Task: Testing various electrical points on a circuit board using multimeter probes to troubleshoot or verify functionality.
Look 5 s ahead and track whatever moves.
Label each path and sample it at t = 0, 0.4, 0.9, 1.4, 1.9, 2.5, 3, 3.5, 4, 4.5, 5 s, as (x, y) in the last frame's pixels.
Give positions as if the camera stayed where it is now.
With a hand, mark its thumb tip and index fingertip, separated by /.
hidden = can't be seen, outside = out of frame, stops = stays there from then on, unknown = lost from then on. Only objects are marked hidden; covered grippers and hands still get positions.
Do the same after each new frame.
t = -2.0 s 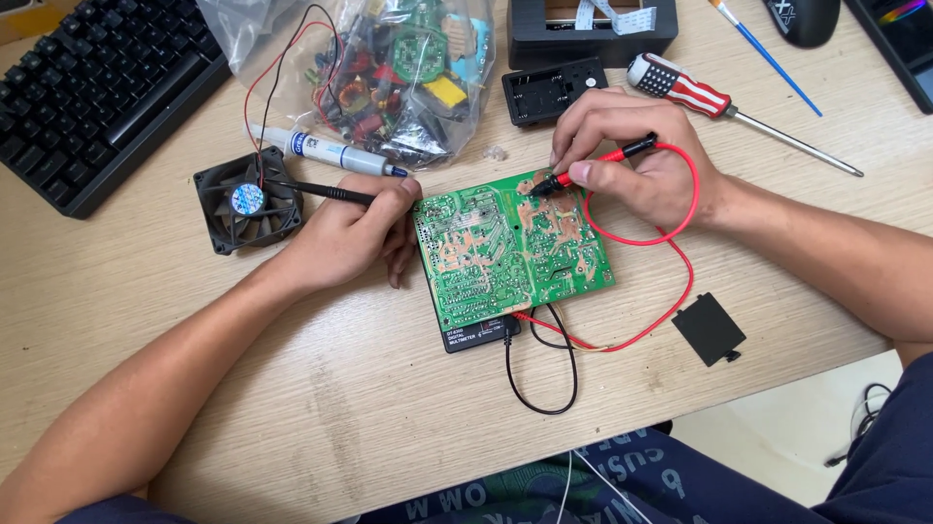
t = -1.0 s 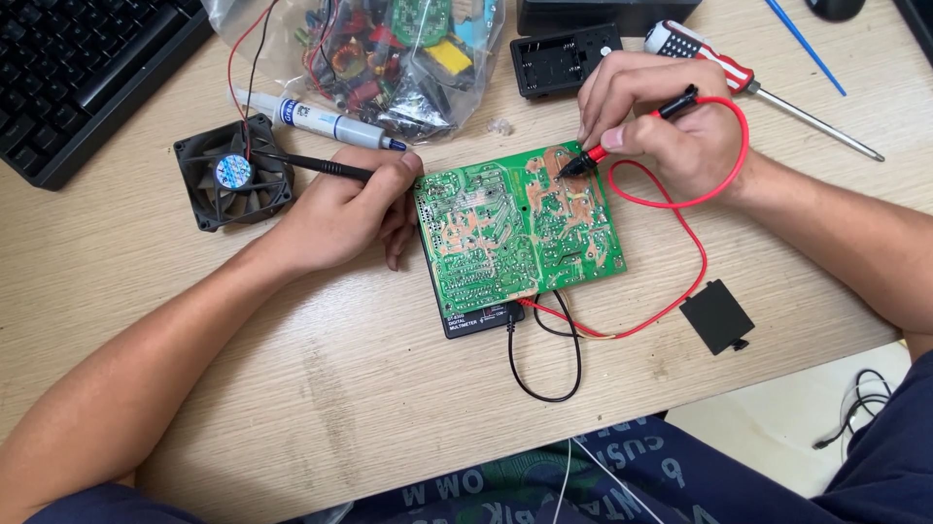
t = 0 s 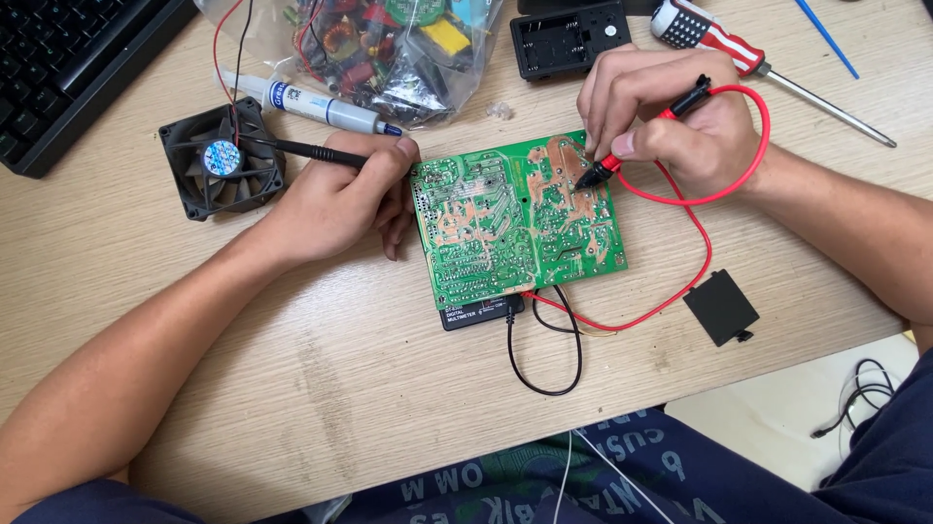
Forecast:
red multimeter probe: (641, 135) (632, 153) (621, 157) (600, 158) (605, 158) (600, 187) (589, 203) (578, 208) (580, 187) (580, 175) (579, 170)
black multimeter probe: (335, 156) (336, 155) (335, 154) (322, 138) (338, 165) stops
left hand: (417, 144)/(387, 218) (417, 144)/(387, 218) (417, 143)/(387, 216) (400, 138)/(371, 201) (422, 160)/(413, 222) (427, 157)/(407, 225) (426, 157)/(397, 224) (425, 154)/(403, 222) stops
right hand: (610, 145)/(610, 159) (593, 163)/(602, 177) (573, 169)/(587, 181) (571, 173)/(563, 167) (568, 167)/(565, 166) (563, 207)/(549, 191) (558, 226)/(541, 208) (555, 236)/(530, 211) (554, 207)/(540, 187) (553, 189)/(542, 178) (551, 185)/(541, 170)

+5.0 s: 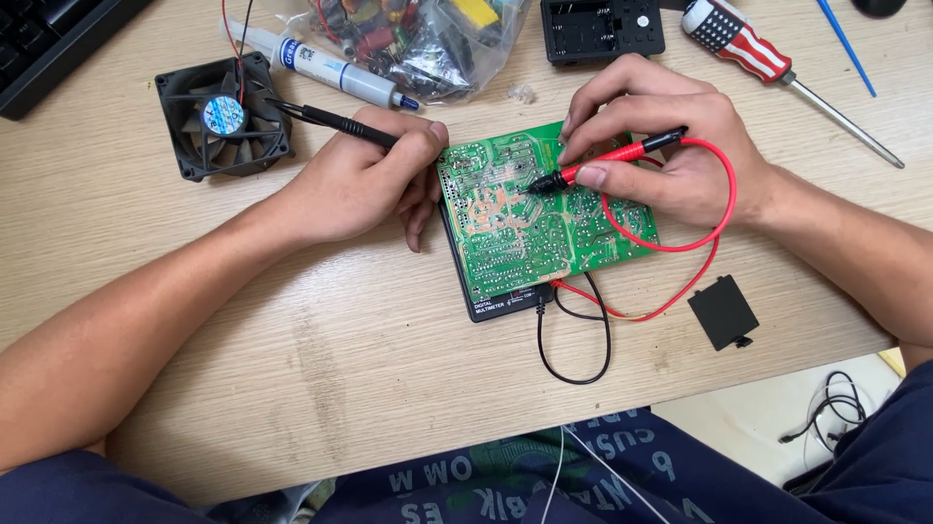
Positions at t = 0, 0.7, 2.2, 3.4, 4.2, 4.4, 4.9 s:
right hand: (576, 174)/(567, 158) (577, 172)/(567, 161) (576, 171)/(566, 160) (577, 172)/(565, 158) (576, 166)/(564, 141) (578, 164)/(564, 135) (582, 156)/(570, 135)

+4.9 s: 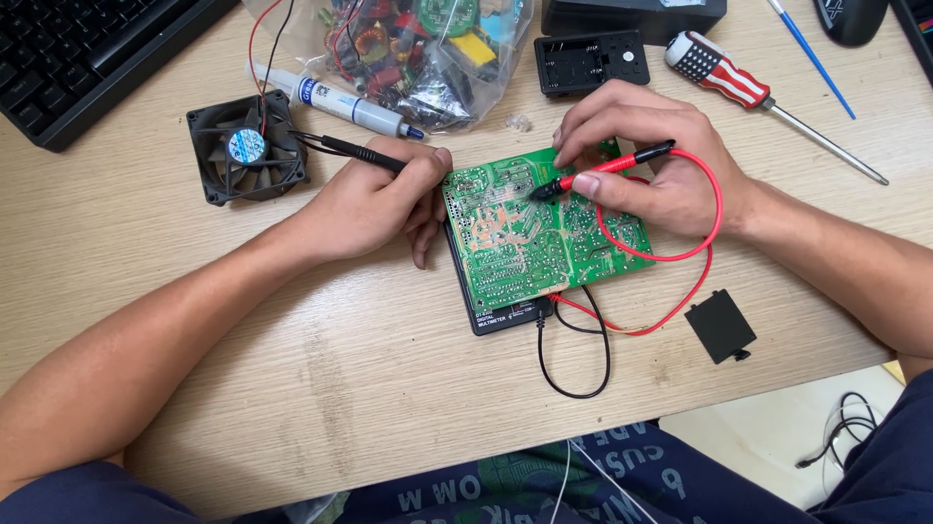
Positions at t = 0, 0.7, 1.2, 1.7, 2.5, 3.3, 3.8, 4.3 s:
red multimeter probe: (601, 172) (604, 180) (591, 191) (591, 198) (589, 204) (589, 194) (593, 187) (594, 176)
left hand: (449, 154)/(432, 220) (450, 155)/(433, 219) (451, 155)/(424, 222) (453, 155)/(432, 221) (449, 157)/(451, 219) (448, 161)/(451, 220) (449, 163)/(452, 222) (454, 153)/(423, 224)
right hand: (574, 179)/(563, 161) (575, 190)/(564, 182) (568, 204)/(550, 189) (568, 212)/(547, 198) (565, 221)/(547, 210) (566, 209)/(548, 197) (566, 200)/(549, 190) (568, 191)/(553, 176)

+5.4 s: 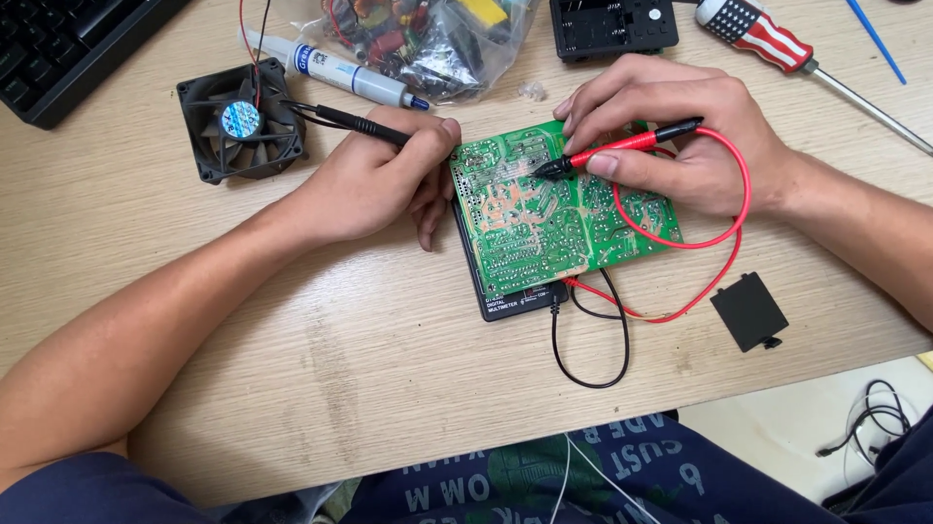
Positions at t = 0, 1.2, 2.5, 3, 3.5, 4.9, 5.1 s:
red multimeter probe: (617, 148) (639, 124) hidden hidden (633, 103) (666, 114) (691, 96)
left hand: (459, 125)/(436, 198) (457, 121)/(436, 194) (463, 127)/(417, 205) (464, 123)/(419, 201) (462, 120)/(416, 201) (461, 123)/(418, 201) (458, 126)/(426, 199)
right hand: (584, 164)/(572, 149) (602, 139)/(591, 129) unknown

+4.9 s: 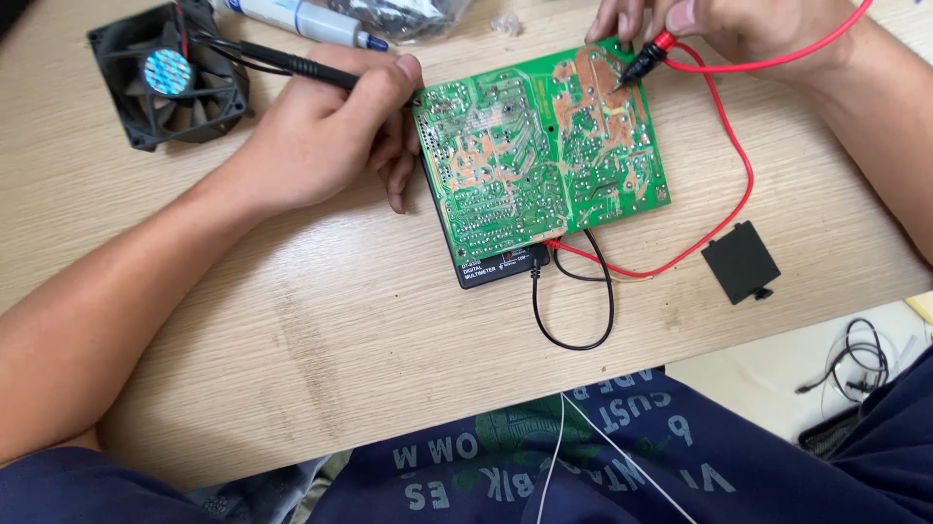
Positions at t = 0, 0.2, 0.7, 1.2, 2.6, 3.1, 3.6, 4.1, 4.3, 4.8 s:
red multimeter probe: (659, 47) (688, 23) (690, 39) (646, 76) (618, 129) (620, 122) (622, 126) (618, 125) (617, 123) (624, 129)
green circuit board: (539, 150) (541, 151) (539, 157) (529, 169) stops
right hand: (673, 27)/(647, 36) (667, 36)/(662, 44) (655, 72)/(655, 80) (632, 93)/(605, 95) (575, 137)/(560, 116) (573, 134)/(558, 117) (574, 138)/(564, 125) (571, 140)/(556, 123) (570, 141)/(556, 123) (573, 142)/(564, 129)

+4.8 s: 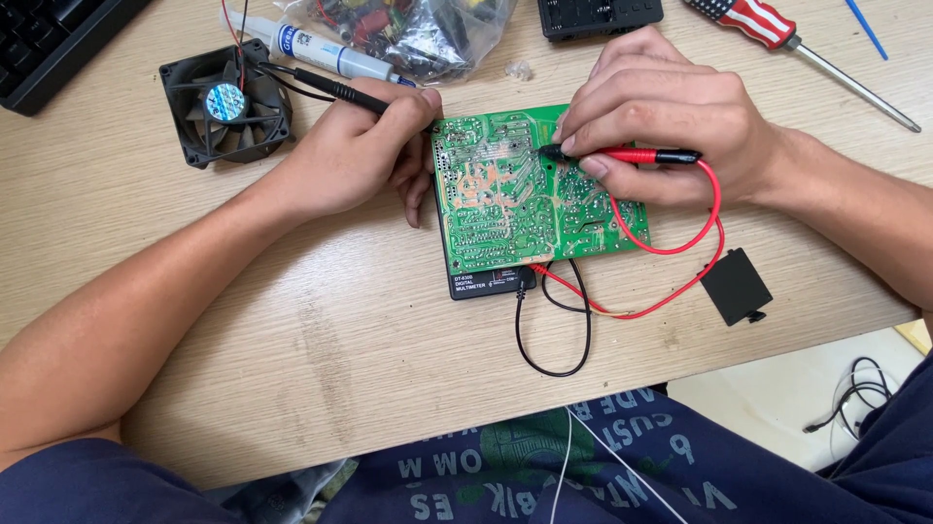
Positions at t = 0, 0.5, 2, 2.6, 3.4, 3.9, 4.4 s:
red multimeter probe: (621, 154) (609, 161) (600, 170) (593, 169) (592, 167) (599, 165) (600, 165)
black multimeter probe: (354, 96) (356, 99) (356, 97) (357, 100) (356, 91) (373, 75) (381, 81)
left hand: (439, 97)/(400, 181) (439, 97)/(400, 182) (441, 96)/(403, 180) (442, 94)/(406, 177) (442, 96)/(403, 174) (460, 93)/(406, 165) (443, 143)/(407, 177)
right hand: (575, 165)/(568, 153) (570, 176)/(557, 162) (566, 198)/(547, 178) (565, 197)/(544, 172) (569, 191)/(546, 168) (573, 186)/(550, 167) (573, 181)/(552, 166)

